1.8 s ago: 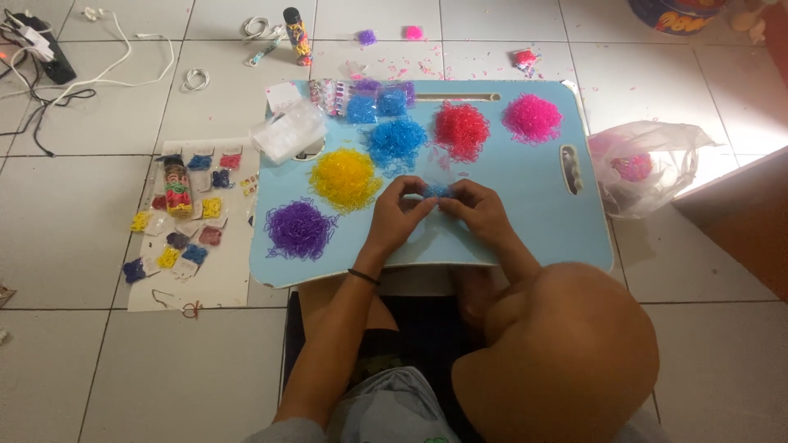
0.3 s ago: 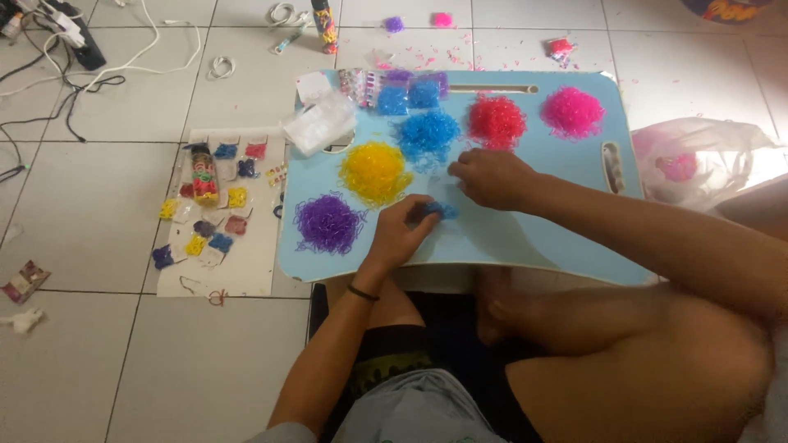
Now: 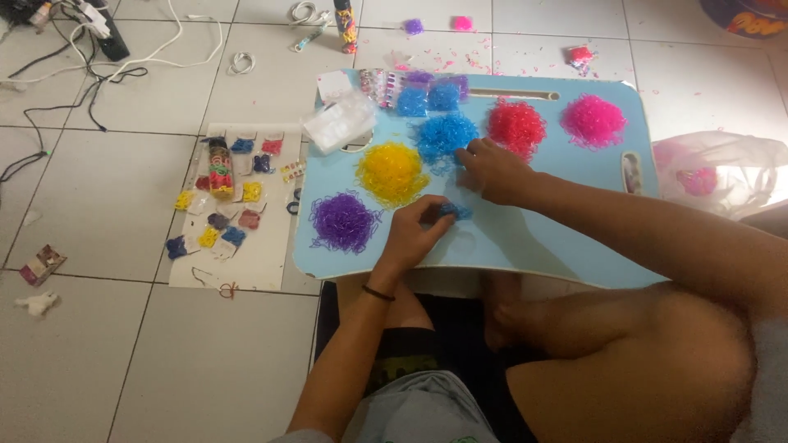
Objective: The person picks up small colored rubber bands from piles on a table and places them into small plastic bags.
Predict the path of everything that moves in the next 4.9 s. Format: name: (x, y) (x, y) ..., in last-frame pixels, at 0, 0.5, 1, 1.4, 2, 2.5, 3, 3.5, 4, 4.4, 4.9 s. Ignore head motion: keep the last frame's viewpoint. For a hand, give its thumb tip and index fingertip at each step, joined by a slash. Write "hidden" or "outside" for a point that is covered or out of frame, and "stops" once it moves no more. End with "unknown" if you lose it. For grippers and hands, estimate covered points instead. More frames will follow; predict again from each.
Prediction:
right hand: (475, 176)/(463, 164) (474, 173)/(460, 167) (480, 142)/(476, 141) (501, 161)/(491, 158) (490, 183)/(470, 181) (470, 142)/(474, 145) (473, 170)/(452, 151) (482, 160)/(472, 152) (481, 140)/(475, 134) (479, 181)/(471, 177) (471, 189)/(467, 186)

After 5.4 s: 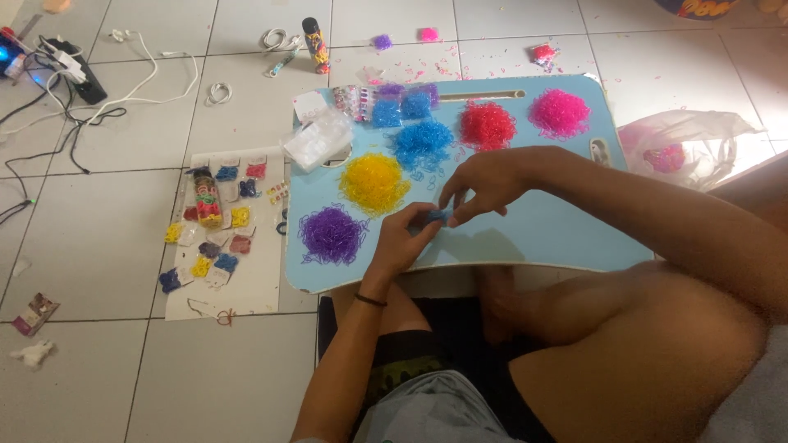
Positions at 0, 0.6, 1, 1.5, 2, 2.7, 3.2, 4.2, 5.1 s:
right hand: (448, 216)/(441, 209) (448, 216)/(439, 214) (443, 141)/(444, 154) (446, 142)/(442, 144) (473, 153)/(467, 156) (467, 153)/(456, 144) (456, 174)/(435, 153) (440, 136)/(438, 130) (449, 174)/(439, 171)

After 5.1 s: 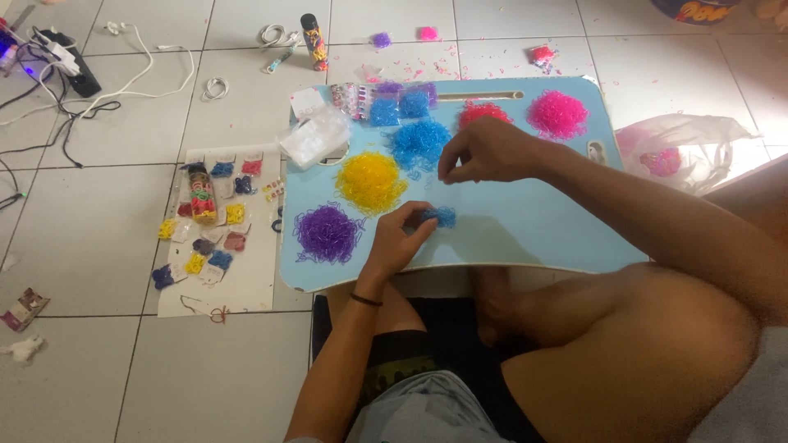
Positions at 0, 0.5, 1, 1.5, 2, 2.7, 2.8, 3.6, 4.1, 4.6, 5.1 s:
right hand: (450, 175)/(439, 171) (451, 185)/(437, 186) (447, 189)/(436, 188) (447, 190)/(437, 188) (448, 189)/(436, 189) (446, 191)/(438, 190) (447, 192)/(439, 191) (445, 184)/(435, 182) (451, 154)/(448, 149) (454, 171)/(439, 154) (449, 174)/(447, 161)

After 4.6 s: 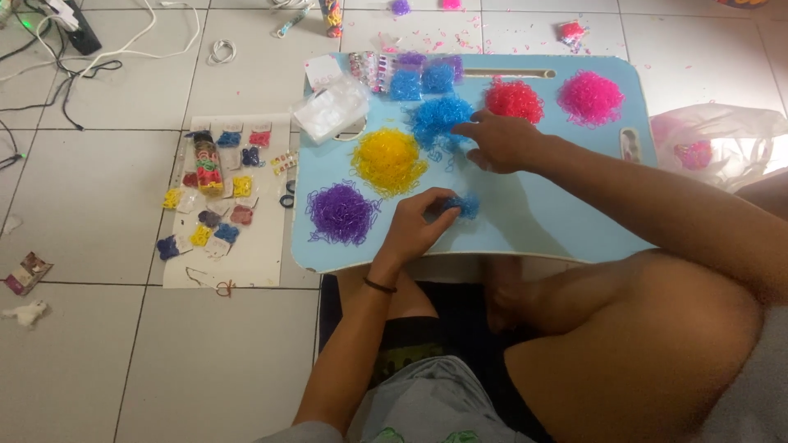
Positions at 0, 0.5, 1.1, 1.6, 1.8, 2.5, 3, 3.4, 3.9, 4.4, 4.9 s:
right hand: (474, 154)/(459, 135) (469, 157)/(467, 144) (473, 125)/(462, 119) (469, 121)/(459, 116) (465, 115)/(457, 112) (469, 113)/(459, 110) (474, 113)/(465, 108) (472, 131)/(472, 126) (474, 172)/(459, 172) stops

